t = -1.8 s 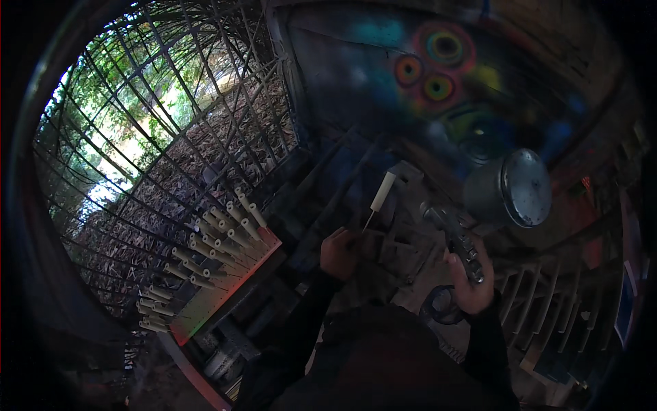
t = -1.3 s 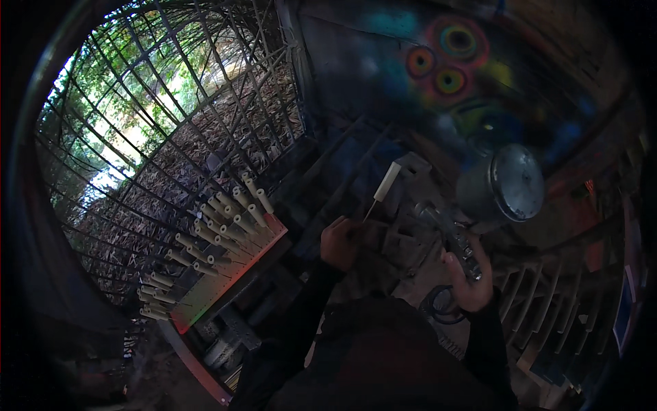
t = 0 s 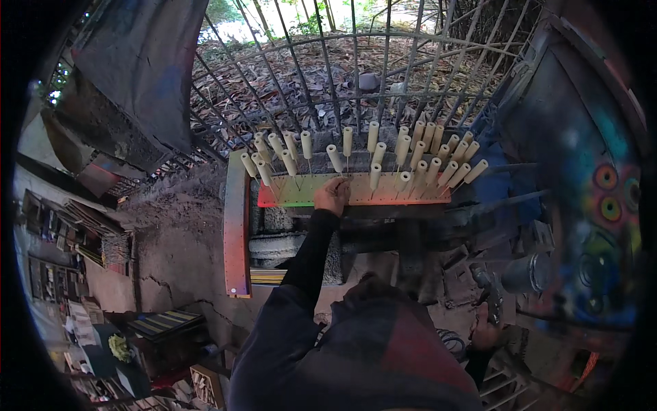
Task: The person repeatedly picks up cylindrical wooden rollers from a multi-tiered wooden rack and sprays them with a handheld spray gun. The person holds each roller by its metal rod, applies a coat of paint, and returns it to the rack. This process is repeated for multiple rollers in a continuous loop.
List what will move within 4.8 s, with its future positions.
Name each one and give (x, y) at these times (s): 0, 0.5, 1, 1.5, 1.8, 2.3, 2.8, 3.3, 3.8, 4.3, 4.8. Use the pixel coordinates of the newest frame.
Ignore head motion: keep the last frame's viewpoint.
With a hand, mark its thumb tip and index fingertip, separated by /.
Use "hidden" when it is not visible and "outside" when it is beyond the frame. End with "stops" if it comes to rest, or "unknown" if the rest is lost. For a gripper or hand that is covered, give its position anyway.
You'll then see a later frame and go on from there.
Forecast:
metal spray gun with paint cup: (503, 286) (500, 283) (500, 276) (505, 282) (507, 285) (521, 293) (576, 312) (567, 305) (568, 300) (576, 305) (578, 310)
wooden roller on metal rod: (306, 145) (306, 145) (306, 145) (306, 145) (305, 145) (431, 220) (560, 247) (568, 246) stops
left hand: (345, 184)/(345, 181) (348, 185)/(346, 183) (348, 185)/(344, 183) (311, 173)/(305, 172) (310, 174)/(305, 170) (393, 228)/(395, 225) (492, 264)/(494, 261) (503, 261)/(503, 258) (504, 255)/(504, 253) stops
right hand: (485, 304)/(481, 308) (482, 302)/(479, 308) (485, 296)/(481, 298) (490, 301)/(486, 306) (492, 304)/(490, 303) (501, 315)/(503, 305) (552, 327)/(560, 314) (543, 327)/(553, 313) (543, 323)/(554, 309) (551, 324)/(562, 310) (555, 324)/(567, 310)

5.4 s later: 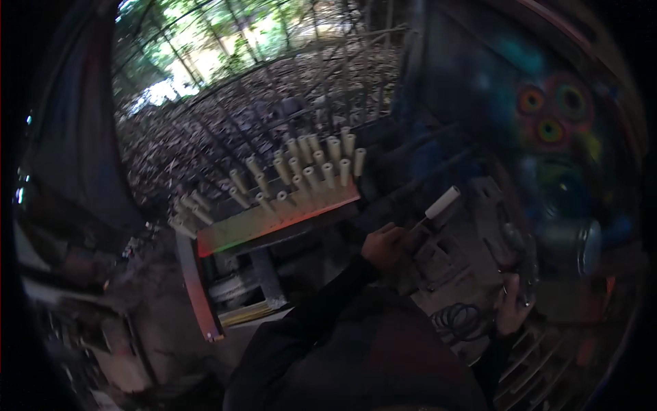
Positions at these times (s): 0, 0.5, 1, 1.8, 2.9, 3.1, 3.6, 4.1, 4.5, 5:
metal spray gun with paint cup: (536, 254) (480, 237) (469, 241) (465, 238) (479, 250) (490, 245) (533, 249) (530, 252) (527, 252) (545, 251)
wooden roller on metal rod: (442, 202) (235, 224) (247, 214) (248, 212) (238, 215) stops
wooden roller on metal rod: (202, 215) (202, 215) (202, 215) (202, 215) (227, 244) (350, 218) (466, 197) (479, 194) stops
left hand: (401, 238)/(401, 234) (269, 234)/(265, 234) (269, 227)/(266, 230) (268, 228)/(263, 227) (259, 247)/(259, 245) (348, 257)/(348, 253) (426, 235)/(427, 231) (440, 233)/(439, 229) stops
right hand: (511, 280)/(509, 279) (466, 265)/(462, 263) (458, 267)/(454, 266) (455, 265)/(451, 266) (467, 273)/(464, 272) (477, 271)/(470, 271) (508, 278)/(509, 270) (505, 283)/(513, 267) (502, 283)/(510, 267) (516, 277)/(525, 261)

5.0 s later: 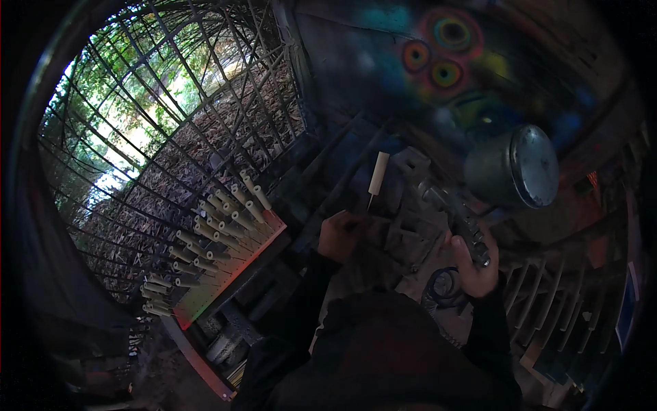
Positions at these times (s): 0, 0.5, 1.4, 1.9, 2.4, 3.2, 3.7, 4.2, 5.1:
metal spray gun with paint cup: (475, 200) (473, 205) (459, 219) (401, 240) (379, 240) (368, 249) (373, 249) (399, 239) (453, 237)
wooden roller on metal rod: (379, 173) (381, 173) (364, 177) (221, 305) (169, 278) stops
wooden roller on metal rod: (159, 279) (159, 279) (159, 279) (159, 279) (159, 279) (159, 279) (162, 281) (150, 317) (383, 190)
left hand: (365, 224)/(362, 221) (362, 224)/(360, 221) (353, 227)/(348, 224) (267, 299)/(264, 300) (206, 280)/(204, 279) (207, 276)/(207, 276) (194, 285)/(192, 288) (197, 305)/(193, 302) (368, 238)/(368, 233)
right hand: (452, 242)/(456, 221) (454, 249)/(456, 227) (443, 262)/(446, 239) (408, 270)/(413, 265) (387, 271)/(395, 270) (375, 280)/(384, 275) (379, 280)/(387, 275) (400, 271)/(406, 265) (437, 280)/(441, 260)

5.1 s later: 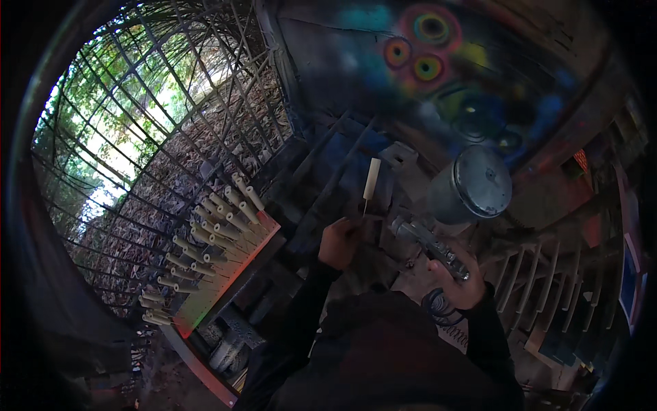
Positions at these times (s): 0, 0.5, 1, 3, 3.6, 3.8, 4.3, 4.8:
metal spray gun with paint cup: (445, 220) (464, 211) (471, 205) (372, 220) (371, 228) (370, 226) (367, 229) (363, 236)
wooden roller on metal rod: (372, 179) (385, 176) (383, 174) (173, 296) (172, 287) (176, 289) stops
left hand: (361, 230)/(361, 226) (370, 227)/(368, 224) (367, 227)/(364, 223) (208, 291)/(208, 289) (210, 285)/(210, 287) (212, 286)/(211, 287) (216, 287)/(214, 288) (193, 322)/(190, 323)
right hand: (432, 263)/(435, 243) (446, 257)/(450, 236) (448, 248)/(454, 226) (372, 248)/(369, 254) (374, 255)/(371, 258) (372, 253)/(374, 266) (371, 258)/(378, 277) (366, 261)/(363, 265)

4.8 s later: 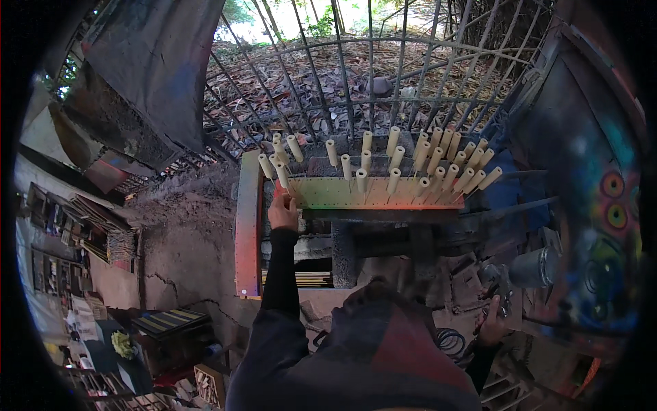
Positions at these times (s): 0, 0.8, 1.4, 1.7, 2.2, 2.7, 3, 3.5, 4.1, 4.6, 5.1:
metal spray gun with paint cup: (512, 279) (547, 315) (551, 361) (564, 365) (566, 363) (560, 362) (560, 362) (556, 356) (490, 332) (469, 325) (469, 324)
wooden roller on metal rod: (282, 175) (500, 239) (560, 299) (564, 310) (567, 312) (569, 312) (567, 310) (554, 292) (382, 207) (335, 172) (347, 182)
left hand: (293, 198)/(287, 196) (448, 272)/(452, 269) (506, 305)/(508, 302) (511, 311)/(513, 310) (515, 311)/(516, 309) (516, 311)/(517, 309) (513, 308)/(514, 305) (493, 291)/(493, 287) (377, 235)/(375, 234) (352, 197)/(347, 198) (354, 201)/(349, 201)
right hand: (498, 297)/(488, 296) (526, 335)/(521, 330) (527, 376)/(535, 367) (540, 375)/(548, 368) (543, 375)/(549, 368) (537, 376)/(545, 368) (537, 374)/(545, 366) (530, 367)/(532, 362) (460, 355)/(467, 351) (448, 347)/(447, 347) (447, 345)/(448, 345)

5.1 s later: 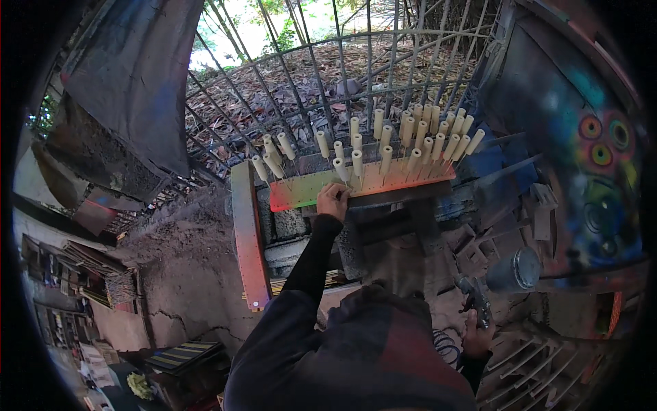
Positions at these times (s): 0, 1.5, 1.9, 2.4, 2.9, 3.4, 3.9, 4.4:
metal spray gun with paint cup: (488, 287) (482, 284) (479, 285) (484, 287) (531, 307) (525, 343) (532, 349) (536, 354)
wooden roller on metal rod: (341, 171) (326, 165) (324, 163) (324, 163) (324, 163) hidden hidden hidden
wooden roller on metal rod: (286, 146) (286, 146) (286, 146) (285, 143) (474, 223) (525, 267) (529, 286) (531, 291)
left hand: (349, 193)/(344, 193) (333, 195)/(330, 192) (306, 175)/(299, 175) (299, 175)/(295, 174) (433, 258)/(435, 256) (468, 284)/(470, 283) (468, 293)/(473, 290) (470, 294)/(472, 290)
right hand: (472, 312)/(473, 313) (465, 309)/(464, 309) (465, 310)/(462, 308) (469, 314)/(468, 313) (507, 329)/(504, 320) (494, 360)/(510, 347) (502, 360)/(519, 350) (504, 362)/(520, 352)

